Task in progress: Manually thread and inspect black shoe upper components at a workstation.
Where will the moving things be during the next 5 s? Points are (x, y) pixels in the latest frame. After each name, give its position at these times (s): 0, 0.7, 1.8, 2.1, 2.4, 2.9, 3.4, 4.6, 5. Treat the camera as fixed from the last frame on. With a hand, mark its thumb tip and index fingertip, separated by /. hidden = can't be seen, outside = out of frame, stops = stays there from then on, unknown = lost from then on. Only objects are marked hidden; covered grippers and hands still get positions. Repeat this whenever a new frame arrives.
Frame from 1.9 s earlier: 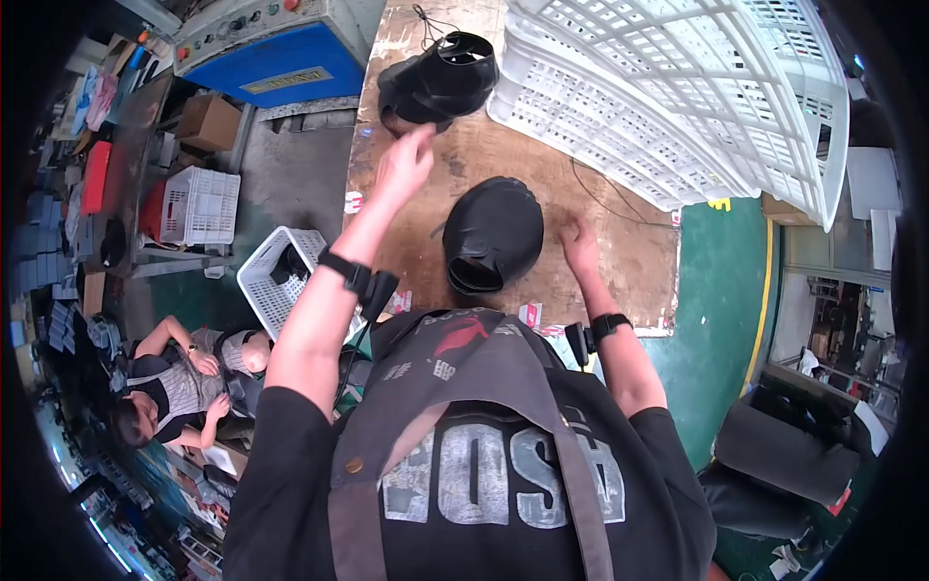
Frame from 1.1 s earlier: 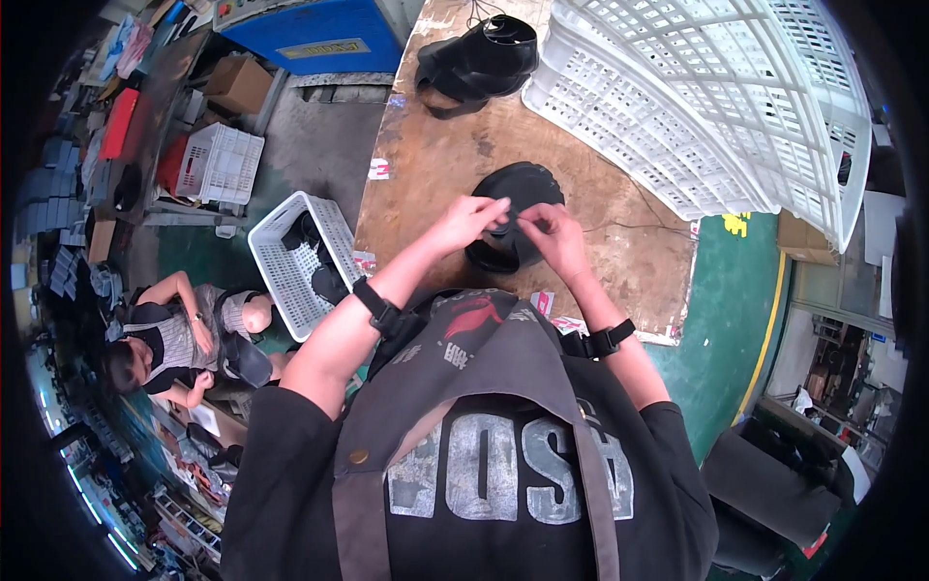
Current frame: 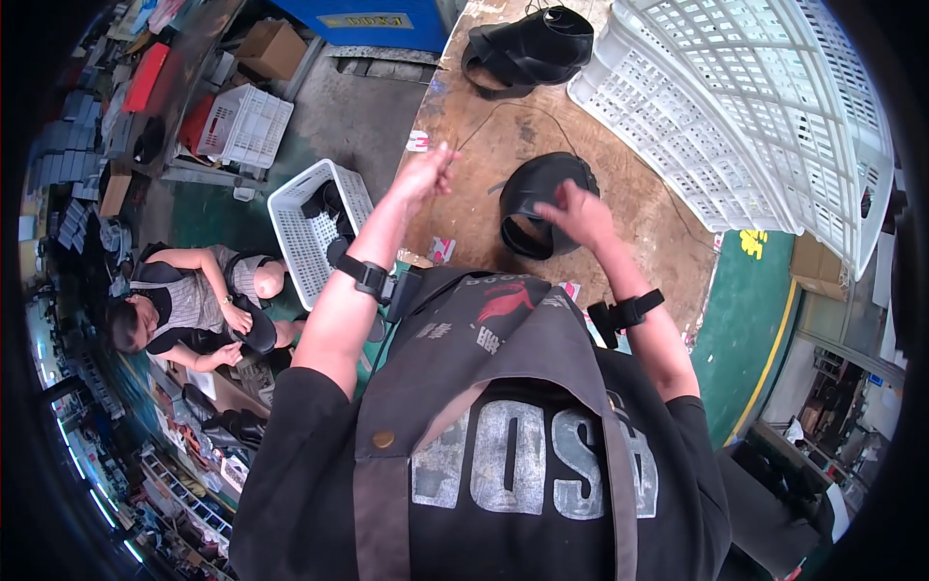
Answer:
black shoe upper: (547, 205) (520, 209) (514, 208) (516, 208) (519, 208) (524, 209) (510, 219) (505, 208) (504, 208)
thin black lace: (530, 109) (520, 104) (519, 102) (520, 103) (512, 102) (510, 100) (534, 108) stops
left hand: (447, 147)/(460, 159) (493, 207)/(495, 211) (499, 229)/(499, 229) (507, 226)/(500, 224) (520, 214)/(518, 210) (524, 220)/(519, 213) (524, 214)/(522, 203) (528, 210)/(525, 213) (524, 215)/(521, 215)
right hand: (548, 207)/(557, 194) (540, 244)/(533, 218) (520, 226)/(519, 218) (521, 229)/(518, 219) (531, 219)/(526, 213) (539, 222)/(537, 217) (544, 213)/(549, 208) (551, 204)/(545, 213) (551, 207)/(545, 215)

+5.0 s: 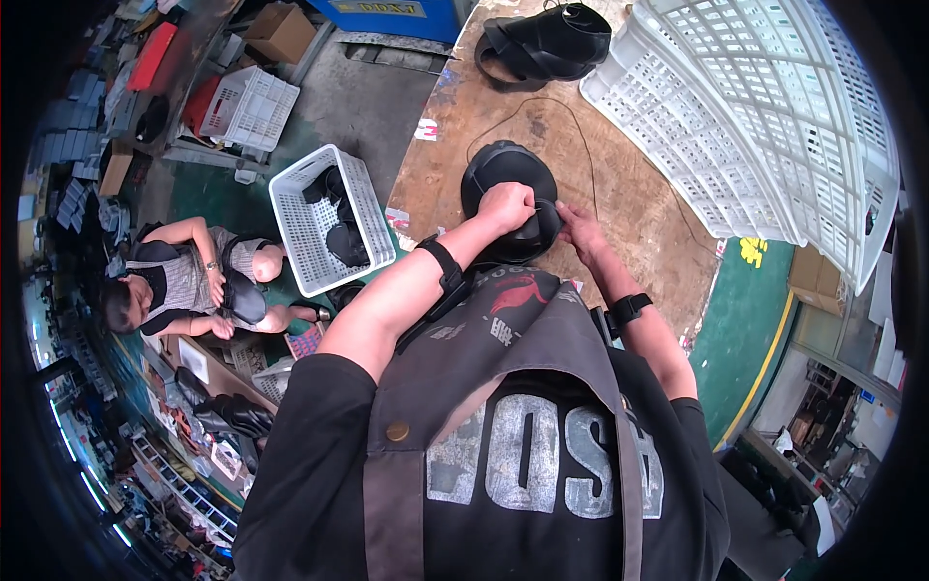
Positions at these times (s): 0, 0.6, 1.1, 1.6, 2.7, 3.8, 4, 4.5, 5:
thin black lace: (549, 99) (549, 98) (553, 98) (596, 201) (539, 174) (490, 196) (479, 193) (549, 199) (543, 200)
left hand: (531, 209)/(528, 209) (527, 215)/(526, 217) (528, 228)/(535, 200) (500, 212)/(488, 209) (496, 205)/(500, 204) (384, 166)/(388, 165) (352, 159)/(351, 154) (540, 213)/(537, 208) (539, 216)/(535, 211)
right hand: (559, 202)/(552, 210) (541, 208)/(547, 217) (550, 200)/(547, 200) (713, 213)/(709, 210) (513, 207)/(514, 192) (550, 209)/(565, 183) (550, 210)/(563, 203) (557, 204)/(559, 214) (551, 205)/(550, 212)

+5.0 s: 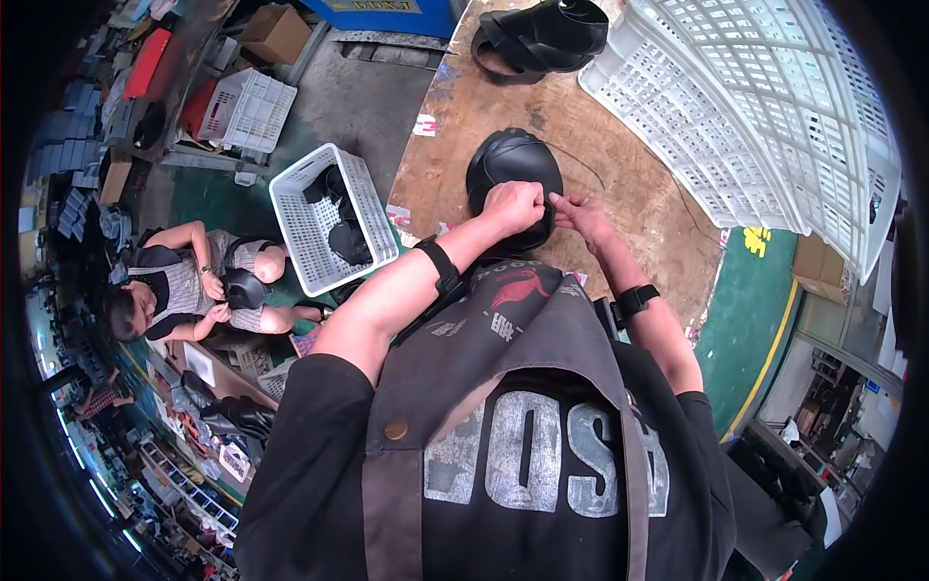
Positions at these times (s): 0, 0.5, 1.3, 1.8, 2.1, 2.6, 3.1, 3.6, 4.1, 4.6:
thin black lace: (544, 193) (544, 208) (546, 219) (501, 198) (470, 166) (471, 189) (507, 202) (534, 201) stops
left hand: (540, 209)/(536, 204) (539, 209)/(533, 207) (492, 168)/(484, 149) (473, 107)/(476, 99) (372, 63)/(386, 60) (400, 83)/(403, 79) (509, 152)/(511, 150) (534, 212)/(534, 214) stops
right hand: (552, 197)/(551, 205) (547, 216)/(544, 214) (631, 236)/(632, 236) (538, 220)/(555, 210) (545, 213)/(557, 212) (544, 213)/(558, 212) (553, 204)/(558, 208) (557, 198)/(553, 207) stops

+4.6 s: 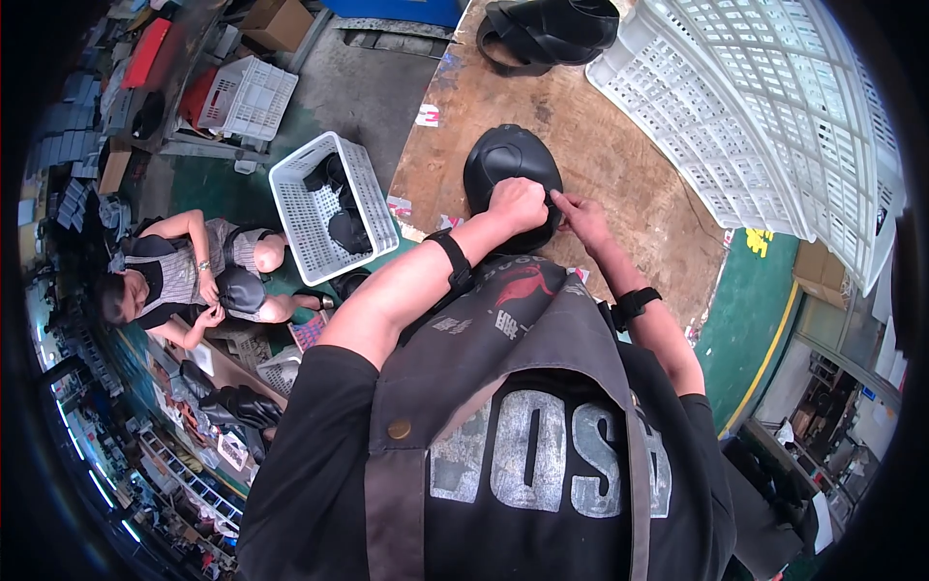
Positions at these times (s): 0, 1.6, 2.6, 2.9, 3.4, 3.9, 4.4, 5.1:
black shoe upper: (512, 184) (515, 180) (511, 181) (507, 182) (495, 181) (495, 181) (495, 181) (497, 171)
thin black lace: (539, 196) (511, 188) (501, 192) (495, 190) (493, 193) (504, 168) (517, 155) (519, 183)
left hand: (537, 206)/(533, 205) (494, 186)/(497, 188) (486, 188)/(488, 189) (439, 190)/(442, 192) (392, 175)/(396, 175) (519, 141)/(521, 142) (504, 163)/(532, 148) (515, 203)/(511, 197)
right hand: (554, 192)/(551, 201) (512, 193)/(516, 179) (526, 194)/(534, 150) (555, 213)/(562, 186) (590, 189)/(576, 199) (509, 172)/(503, 152) (515, 160)/(526, 127) (523, 187)/(525, 186)

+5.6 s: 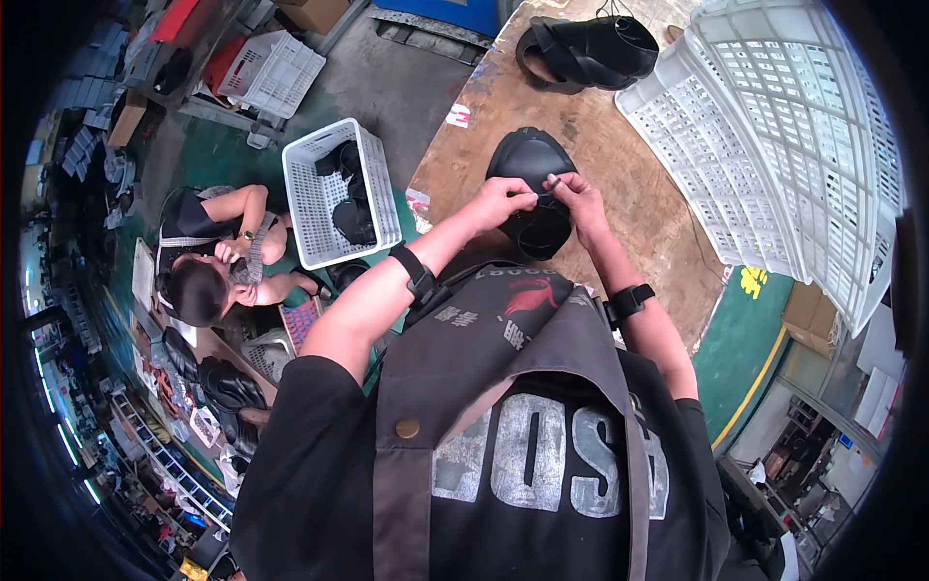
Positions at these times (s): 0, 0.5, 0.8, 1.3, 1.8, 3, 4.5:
thin black lace: (544, 198) (545, 191) (553, 189) (551, 189) (549, 189) (561, 173) (534, 188)
left hand: (534, 199)/(534, 203) (543, 177)/(540, 176) (543, 167)/(537, 153) (548, 185)/(543, 184) (547, 186)/(543, 183) (544, 182)/(540, 183) (526, 171)/(526, 171)

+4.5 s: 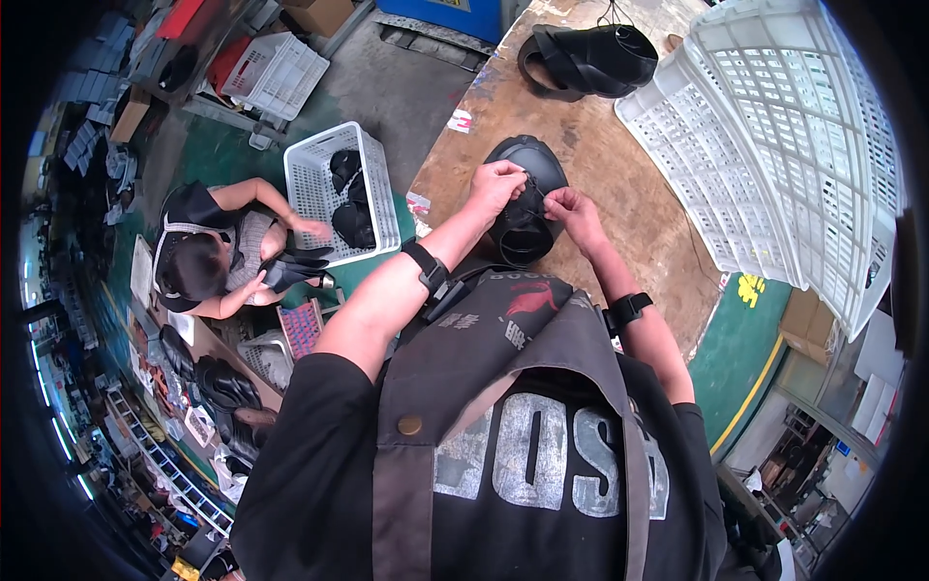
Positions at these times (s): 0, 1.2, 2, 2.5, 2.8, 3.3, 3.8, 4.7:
black shoe upper: (524, 199) (544, 177) (623, 40) (618, 50) stops
thin black lace: (534, 195) (565, 156) (629, 1) stops
thin black lace: (697, 250) (697, 250) (697, 250) (697, 250) (697, 250) (684, 221) (672, 236) (661, 254)
left hand: (526, 177)/(527, 178) (530, 179)/(547, 159) (633, 32)/(630, 6) (593, 123)/(599, 115) (540, 190)/(547, 183) (496, 237)/(514, 228) (501, 237)/(513, 230) (536, 155)/(542, 166)
right hand: (546, 201)/(545, 202) (595, 199)/(602, 204) (553, 239)/(547, 226) (553, 238)/(551, 232) (571, 243)/(571, 237) (670, 239)/(691, 234) (660, 267)/(663, 267) (553, 232)/(562, 226)

